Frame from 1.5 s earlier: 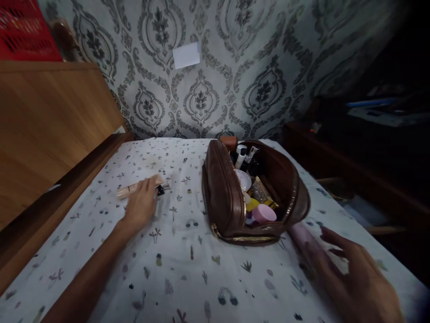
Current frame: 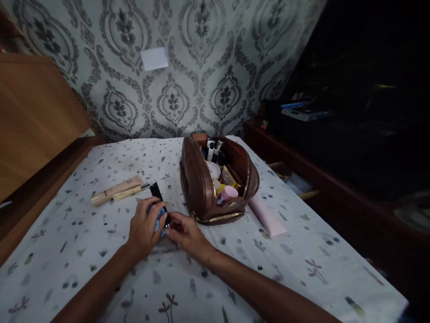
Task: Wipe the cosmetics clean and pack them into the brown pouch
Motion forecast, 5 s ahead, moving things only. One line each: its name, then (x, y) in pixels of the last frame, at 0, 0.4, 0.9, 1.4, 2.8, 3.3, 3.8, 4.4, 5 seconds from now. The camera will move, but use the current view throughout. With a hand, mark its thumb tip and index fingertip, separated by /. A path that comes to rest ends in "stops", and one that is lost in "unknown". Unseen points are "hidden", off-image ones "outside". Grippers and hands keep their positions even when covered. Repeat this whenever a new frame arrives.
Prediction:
blue cleaning cloth: (160, 222) (133, 203) (136, 208) (139, 212) (152, 217) (149, 216) (145, 215) (155, 219) (145, 217)
black cosmetic tube: (159, 199) (149, 221) (171, 230) (154, 226) (162, 210) (161, 208) (161, 210) (167, 200) (167, 216)
left hand: (162, 213)/(166, 204) (137, 194)/(134, 186) (163, 220)/(165, 222) (140, 196)/(143, 203) (162, 208)/(159, 208) unknown
right hand: (160, 232)/(161, 224) (157, 243)/(155, 228) (157, 240)/(164, 234) (161, 237)/(159, 230) (161, 245)/(161, 238) (161, 246)/(165, 229) (155, 243)/(163, 232) (163, 228)/(165, 221) (181, 237)/(169, 228)

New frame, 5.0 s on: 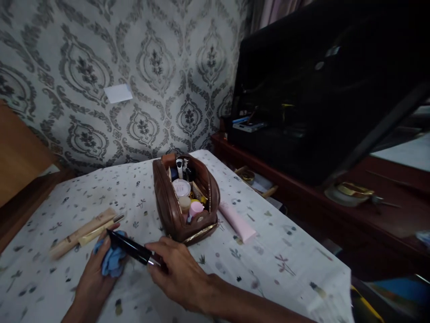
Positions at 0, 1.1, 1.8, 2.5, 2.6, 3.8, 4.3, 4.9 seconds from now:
blue cleaning cloth: (112, 256) (145, 283) (141, 194) hidden hidden (137, 200) (131, 224) (169, 174)
black cosmetic tube: (133, 249) (181, 185) (181, 182) (174, 174) (173, 172) (172, 174) (175, 177) (175, 177)
left hand: (116, 235)/(116, 231) (156, 262)/(158, 271) (151, 185)/(157, 182) (160, 175)/(161, 182) (161, 174)/(162, 183) (134, 198)/(149, 194) (132, 218)/(145, 214) (160, 174)/(172, 174)
right hand: (152, 269)/(140, 261) (178, 184)/(184, 194) (179, 181)/(185, 191) (176, 183)/(177, 186) (174, 181)/(175, 181) (173, 186)/(175, 181) (185, 192)/(180, 187) (197, 204)/(184, 190)

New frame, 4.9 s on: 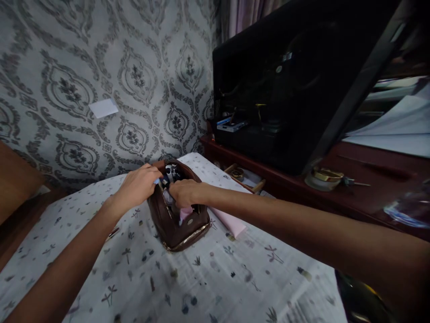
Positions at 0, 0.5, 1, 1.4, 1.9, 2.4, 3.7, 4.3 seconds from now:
blue cleaning cloth: (157, 181) (142, 193) (143, 194) (143, 195) (143, 195) (158, 178) (104, 248) (122, 267)
black cosmetic tube: (166, 183) (164, 182) hidden hidden hidden (186, 193) stops
slim cream tube with silver cap: (113, 233) (113, 233) (113, 233) (113, 233) (113, 233) (113, 233) (107, 240) (130, 260)
left hand: (148, 183)/(160, 181) (155, 181)/(156, 184) (153, 182)/(158, 184) (153, 182)/(160, 183) (154, 183)/(160, 184) (152, 180)/(164, 176) (107, 247)/(109, 238) (133, 259)/(129, 256)
right hand: (186, 207)/(174, 195) (177, 195)/(170, 187) (185, 199)/(174, 190) (178, 192)/(172, 188) (180, 189)/(178, 190) (181, 181)/(177, 185) (134, 265)/(127, 263) (136, 255)/(132, 254)

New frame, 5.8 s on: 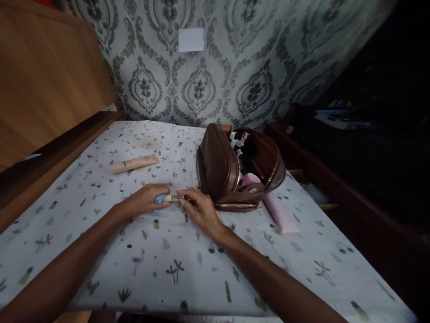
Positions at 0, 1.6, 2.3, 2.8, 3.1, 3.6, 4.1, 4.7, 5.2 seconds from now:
blue cleaning cloth: (160, 198) (168, 201) (164, 199) (165, 201) (165, 201) (166, 203) (155, 194) (152, 195) (147, 192)
left hand: (173, 200)/(165, 202) (173, 201)/(173, 196) (172, 197)/(170, 197) (174, 199)/(171, 198) (174, 199)/(170, 199) (174, 198)/(169, 199) (160, 188)/(158, 192) (167, 194)/(155, 197) (158, 176)/(154, 181)

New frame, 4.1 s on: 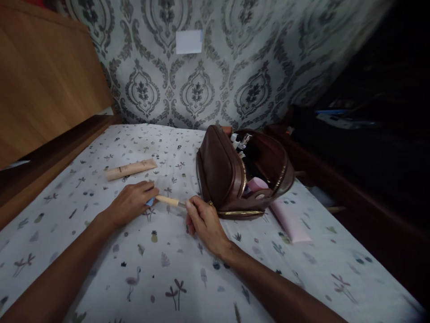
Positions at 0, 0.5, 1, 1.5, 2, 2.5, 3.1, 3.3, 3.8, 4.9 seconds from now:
blue cleaning cloth: (150, 203) (147, 204) (141, 201) (149, 205) (189, 185) (231, 170) (277, 196) (264, 187) (258, 196) (253, 198)
slim cream tube with silver cap: (169, 201) (170, 200) (163, 205) (165, 206) (208, 197) (268, 164) (291, 163) (269, 164) (233, 140) (229, 145)
left hand: (156, 196)/(154, 199) (164, 202)/(150, 206) (153, 183)/(150, 188) (163, 178)/(156, 195) (208, 151)/(187, 171) (245, 127)/(236, 144) (286, 187)/(293, 173) (277, 180)/(280, 171) (262, 189)/(279, 194) (261, 191)/(269, 197)
right hand: (185, 200)/(188, 216) (189, 197)/(192, 211) (172, 216)/(182, 232) (172, 238)/(179, 241) (209, 235)/(218, 243) (285, 201)/(286, 210) (279, 142)/(277, 137) (256, 152)/(259, 145) (225, 132)/(223, 133) (223, 143)/(224, 143)

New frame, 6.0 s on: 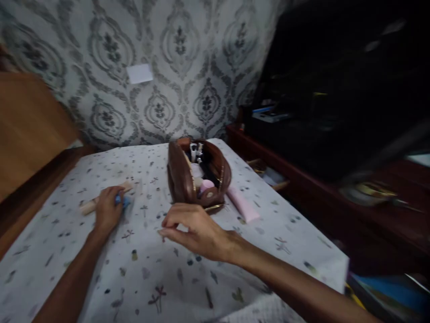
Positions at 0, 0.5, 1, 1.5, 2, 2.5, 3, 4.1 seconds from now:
blue cleaning cloth: (122, 200) (127, 201) (126, 200) (128, 200) (137, 209) (131, 216) (140, 211) (145, 209)
pink cosmetic tube: (244, 205) (242, 199) (244, 208) (182, 244) (157, 222) (153, 229) (155, 220) (155, 219)
left hand: (123, 193)/(125, 192) (135, 200)/(131, 193) (133, 200)/(125, 195) (132, 199)/(130, 194) (137, 192)/(143, 191) (142, 196)/(140, 205) (132, 189)/(147, 192) (149, 199)/(153, 198)
right hand: (157, 232)/(169, 241) (241, 203)/(240, 197) (253, 222)/(250, 204) (188, 254)/(184, 239) (149, 213)/(148, 216) (153, 223)/(149, 228) (149, 214)/(151, 214) (148, 215)/(149, 213)

